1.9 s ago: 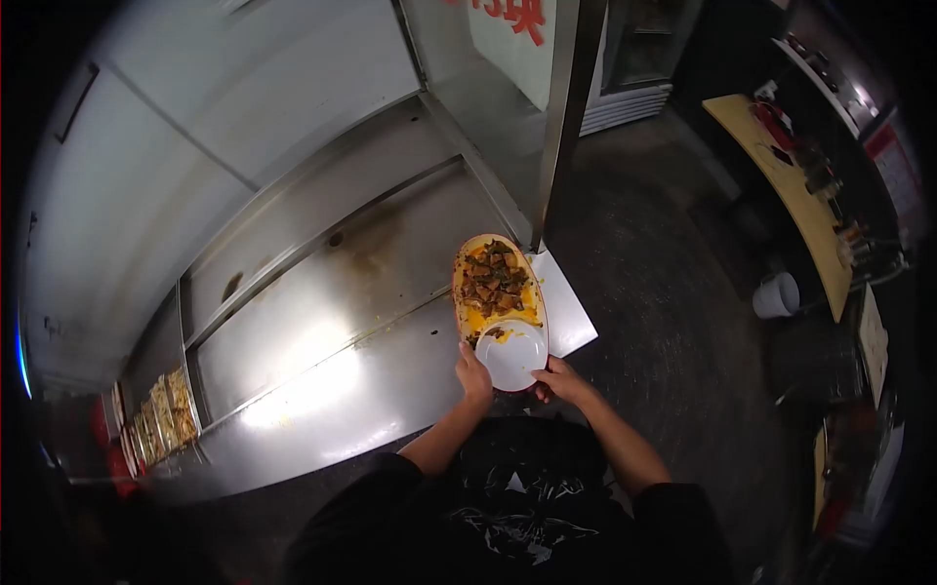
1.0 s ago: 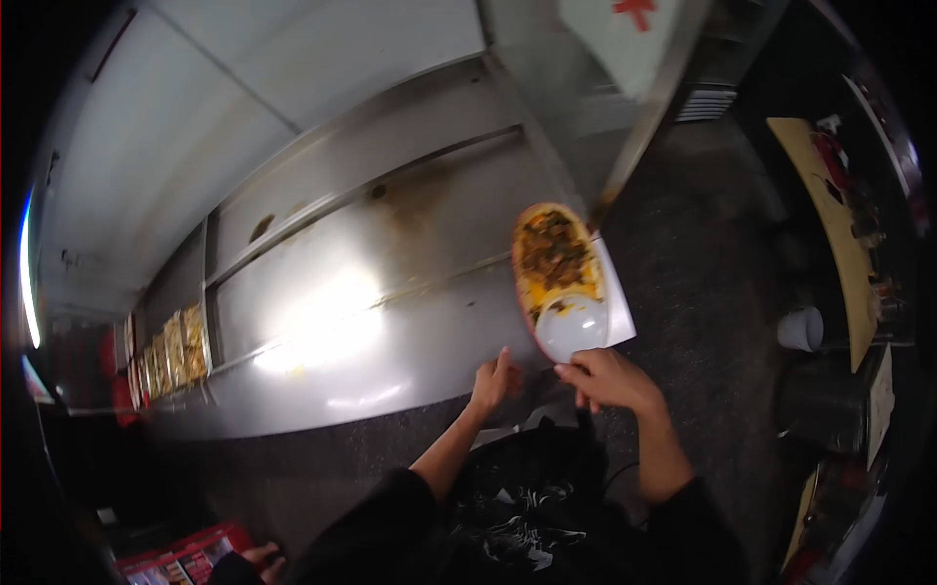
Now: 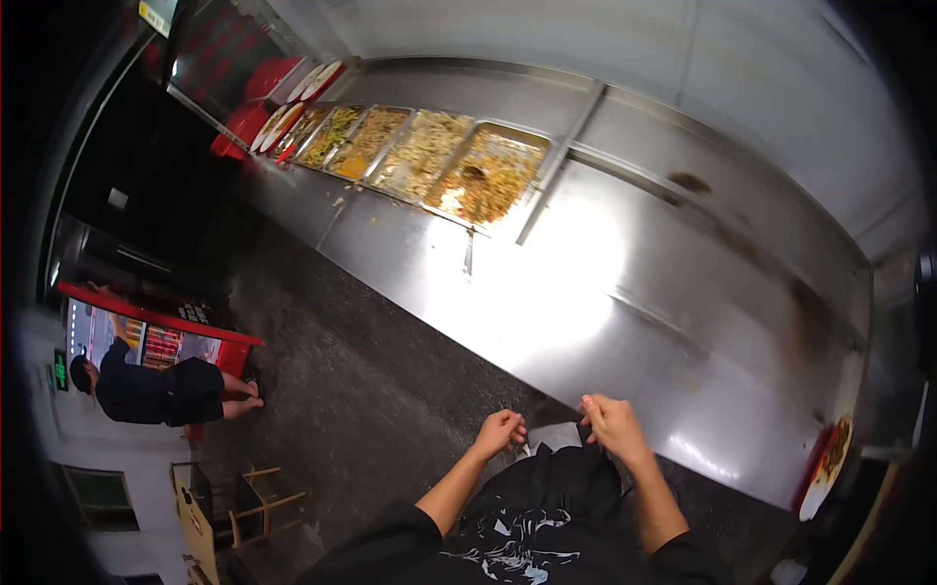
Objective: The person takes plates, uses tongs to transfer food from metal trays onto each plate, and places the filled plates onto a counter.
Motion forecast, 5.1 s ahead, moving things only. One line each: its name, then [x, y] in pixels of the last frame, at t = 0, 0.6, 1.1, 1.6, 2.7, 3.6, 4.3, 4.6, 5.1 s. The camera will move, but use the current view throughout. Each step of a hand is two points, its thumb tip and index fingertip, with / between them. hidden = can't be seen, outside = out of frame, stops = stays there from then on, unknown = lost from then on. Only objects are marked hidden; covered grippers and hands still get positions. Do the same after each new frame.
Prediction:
red and white oval plate with orange sauce: [284, 126] [284, 126] [284, 126] [284, 126] [283, 130] [262, 138] [270, 164] [277, 171] [281, 178]
metal tongs with red handles: [294, 145] [294, 145] [294, 145] [294, 145] [288, 139] [275, 155] [304, 164] [305, 167] [298, 162]
left hand: [518, 413]/[523, 426] [316, 315]/[323, 326] [250, 240]/[254, 244] [234, 180]/[240, 184] [269, 150]/[276, 149] [248, 160]/[259, 152] [256, 192]/[268, 182] [263, 198]/[275, 188] [267, 206]/[278, 196]
right hand: [586, 400]/[584, 411] [298, 256]/[304, 235] [250, 200]/[252, 198] [263, 163]/[269, 154] [277, 151]/[282, 151] [262, 171]/[267, 169] [295, 174]/[303, 167] [295, 174]/[302, 179] [288, 171]/[293, 178]

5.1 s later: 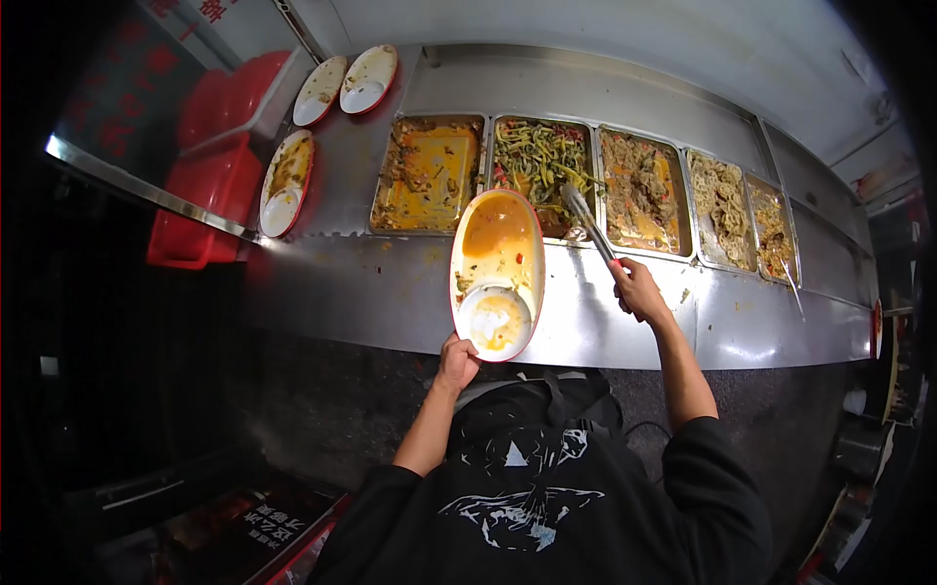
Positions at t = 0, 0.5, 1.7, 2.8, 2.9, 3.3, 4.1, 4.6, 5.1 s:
metal tongs with red handles: [596, 237] [602, 251] [607, 202] [579, 273] [598, 265] [594, 238] [591, 228] [599, 200] [600, 190]
left hand: [475, 348]/[482, 316] [478, 330]/[486, 312] [453, 315]/[475, 306] stops
right hand: [611, 263]/[611, 274] [604, 271]/[602, 273] [619, 242]/[618, 246] [608, 297]/[600, 300] [621, 294]/[613, 296] [610, 264]/[615, 272] [605, 260]/[617, 269] [615, 235]/[627, 248] [620, 225]/[633, 239]

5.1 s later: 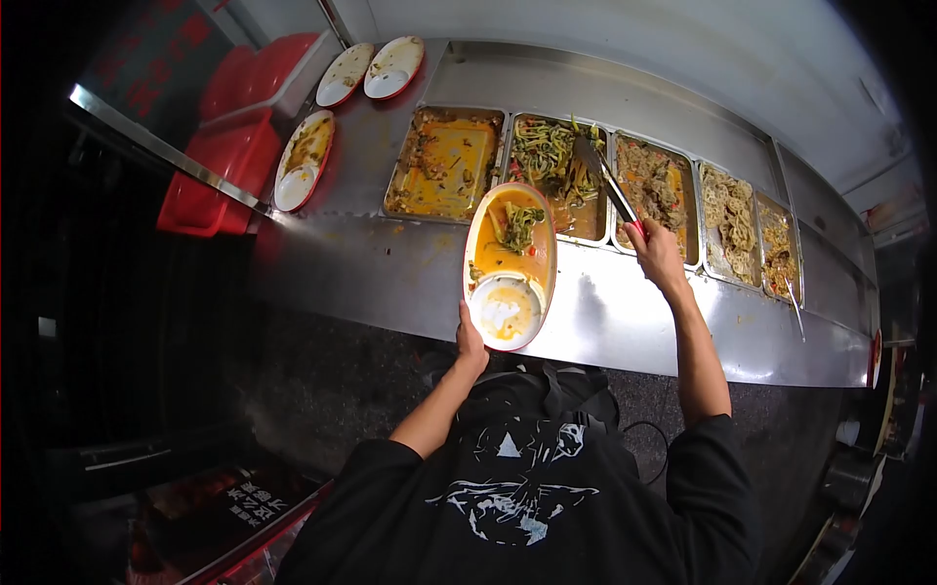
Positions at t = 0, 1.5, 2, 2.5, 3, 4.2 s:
metal tongs with red handles: [612, 190] [578, 261] [618, 235] [592, 208] [605, 197] [611, 184]
right hand: [629, 225]/[640, 240] [613, 296]/[626, 303] [633, 259]/[643, 273] [599, 212]/[602, 239] [616, 219]/[623, 245] [626, 210]/[634, 235]

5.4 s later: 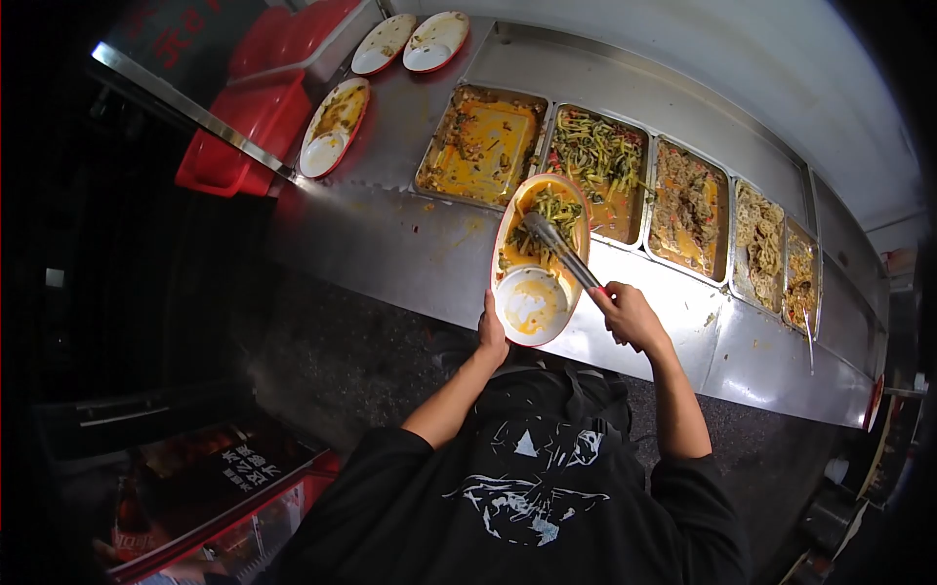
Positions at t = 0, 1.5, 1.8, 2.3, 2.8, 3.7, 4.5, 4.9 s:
metal tongs with red handles: [571, 263] [639, 259] [653, 257] [676, 256] [660, 246] [640, 198] [672, 192] [671, 203]
right hand: [594, 290]/[604, 311] [655, 296]/[655, 305] [672, 290]/[666, 297] [703, 290]/[702, 294] [666, 270]/[672, 285] [638, 219]/[652, 227] [669, 226]/[683, 229] [670, 240]/[682, 247]

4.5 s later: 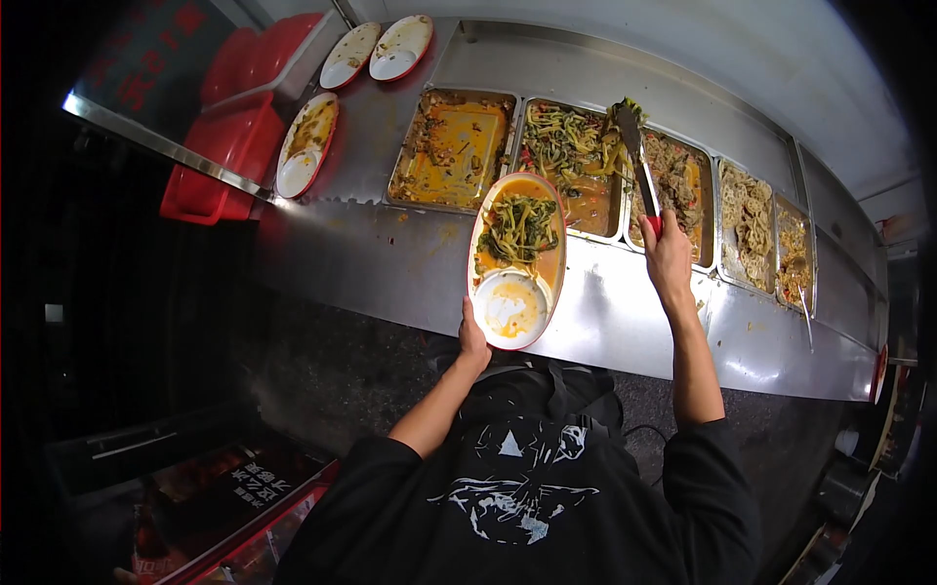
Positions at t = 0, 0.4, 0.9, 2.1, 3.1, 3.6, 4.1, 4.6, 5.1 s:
metal tongs with red handles: [644, 181] [644, 194] [648, 213] [578, 263] [589, 270] [613, 246] [615, 198] [613, 187] [618, 176]
right hand: [644, 218]/[659, 219] [645, 233]/[659, 238] [656, 272]/[669, 266] [588, 293]/[598, 309] [603, 308]/[612, 322] [619, 277]/[620, 291] [616, 208]/[622, 226] [602, 198]/[619, 222] [617, 206]/[639, 214]

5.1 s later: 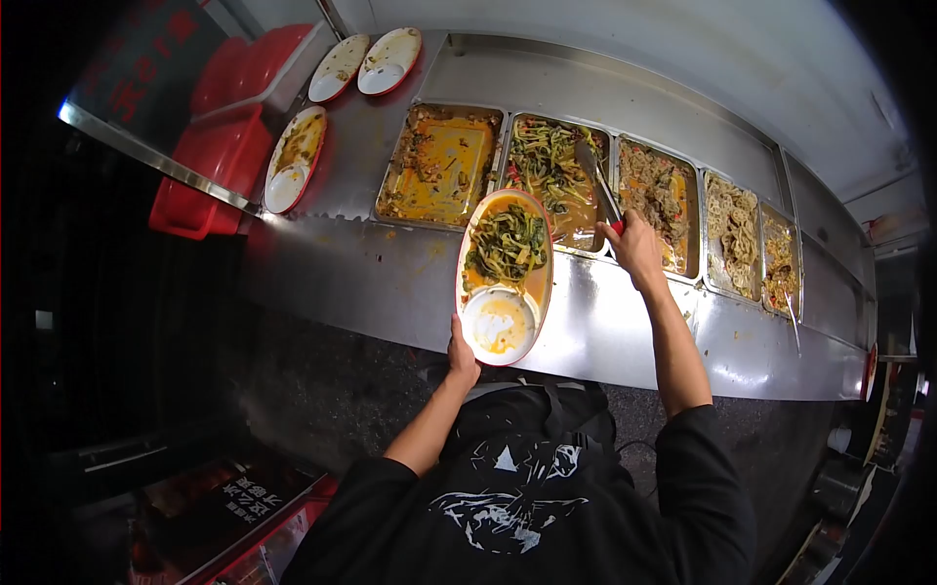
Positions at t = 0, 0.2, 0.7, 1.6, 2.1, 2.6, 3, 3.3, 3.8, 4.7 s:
metal tongs with red handles: [605, 193] [609, 190] [637, 178] [545, 251] [556, 247] [585, 218] [565, 220] [568, 242] [586, 261] [578, 219]
right hand: [603, 223]/[625, 230] [607, 224]/[630, 230] [629, 213]/[655, 226] [553, 281]/[576, 286] [569, 264]/[590, 280] [599, 238]/[610, 247] [579, 236]/[592, 238] [591, 265]/[601, 262] [612, 286]/[612, 280] [583, 256]/[595, 246]

